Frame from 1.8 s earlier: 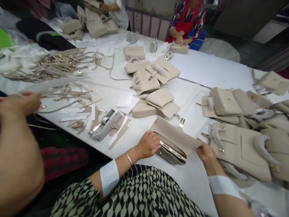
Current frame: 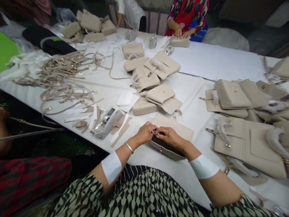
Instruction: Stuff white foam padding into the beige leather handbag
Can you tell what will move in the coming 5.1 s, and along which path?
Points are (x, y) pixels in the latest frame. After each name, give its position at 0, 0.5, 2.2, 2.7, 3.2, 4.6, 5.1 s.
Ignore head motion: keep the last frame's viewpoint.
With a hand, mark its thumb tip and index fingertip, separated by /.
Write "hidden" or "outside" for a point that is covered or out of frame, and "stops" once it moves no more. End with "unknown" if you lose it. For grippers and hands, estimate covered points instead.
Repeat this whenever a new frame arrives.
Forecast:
beige leather handbag: (171, 140) (170, 138) hidden hidden hidden (178, 138) (178, 138)
white foam padding: (126, 97) (126, 97) (126, 97) (126, 103) (137, 96) (173, 144) (175, 136)
left hand: (153, 133)/(158, 131) (152, 132)/(159, 131) (124, 100)/(122, 97) (122, 101)/(120, 97) (134, 94)/(134, 92) (167, 142)/(169, 135) (166, 134)/(165, 125)
right hand: (158, 136)/(155, 136) (186, 152)/(183, 154) unknown

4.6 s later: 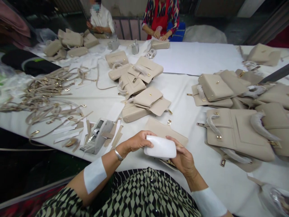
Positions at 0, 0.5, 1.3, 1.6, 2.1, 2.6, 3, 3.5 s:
beige leather handbag: (166, 140) (166, 140) (161, 142) (161, 140) (160, 139) (160, 139) (165, 138) (163, 140)
white foam padding: (160, 148) (163, 139) (177, 130) (180, 130) (174, 134) (172, 136) (166, 145) (161, 141)
left hand: (155, 147)/(158, 139) (154, 139)/(152, 129) (151, 147)/(150, 147) (149, 147)/(152, 146) (148, 147)/(158, 136) (150, 147)/(151, 146) (149, 152)/(152, 150) (149, 152)/(153, 150)
right hand: (176, 144)/(167, 138) (168, 143)/(169, 135) (183, 135)/(184, 130) (186, 135)/(187, 131) (180, 138)/(181, 132) (178, 141)/(178, 133) (171, 147)/(171, 136) (168, 143)/(167, 133)

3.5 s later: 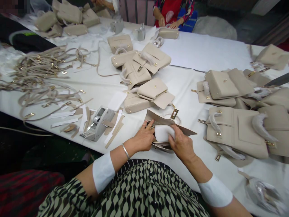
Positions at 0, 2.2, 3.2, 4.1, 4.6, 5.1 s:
white foam padding: (164, 133) (162, 144) (158, 137) (160, 137) (161, 136) (169, 143)
left hand: (151, 143)/(155, 142) (155, 141)/(155, 141) (153, 138)/(154, 137) (149, 134)/(155, 125) (152, 132)/(156, 132) (162, 140)/(162, 139)
right hand: (172, 136)/(172, 126) (162, 135)/(159, 135) (160, 136)/(160, 136) (154, 131)/(155, 132) (166, 139)/(163, 134) (175, 152)/(173, 149)

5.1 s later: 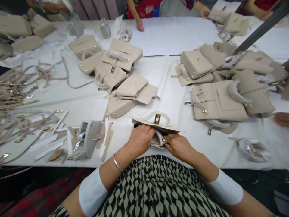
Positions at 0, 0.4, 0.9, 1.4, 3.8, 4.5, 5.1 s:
beige leather handbag: (154, 133) (154, 134) (155, 134) (155, 137) (156, 133) (161, 135) (157, 129)
white foam padding: (158, 137) (151, 132) hidden hidden hidden hidden (154, 134)
left hand: (151, 136)/(151, 135) (167, 144)/(158, 143) (162, 137)/(163, 136) (158, 143)/(160, 141) (166, 135)/(166, 134) unknown
right hand: (167, 143)/(165, 140) (169, 143)/(166, 143) (171, 136)/(166, 132) (171, 138)/(164, 131) (173, 135)/(170, 135) (178, 137)/(175, 137) (164, 133)/(161, 134)

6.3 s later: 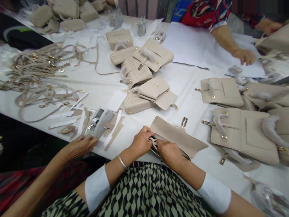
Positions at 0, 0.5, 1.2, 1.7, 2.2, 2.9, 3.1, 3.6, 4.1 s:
beige leather handbag: (173, 143) (172, 145) (168, 146) (169, 148) (170, 143) (170, 138) (172, 138) (168, 138) (170, 142)
white foam padding: (155, 145) (155, 148) (157, 145) (158, 144) (160, 142) (174, 147) (176, 147) (163, 136) (168, 140)
left hand: (150, 141)/(156, 137) (149, 143)/(156, 136) (146, 148)/(154, 135) (146, 148)/(155, 134) (152, 137)/(152, 136) (169, 143)/(169, 143) (171, 141)/(171, 142) (179, 153)/(179, 151) (175, 155)/(179, 153)
right hand: (162, 147)/(159, 146) (161, 152)/(157, 151) (156, 145)/(157, 146) unknown

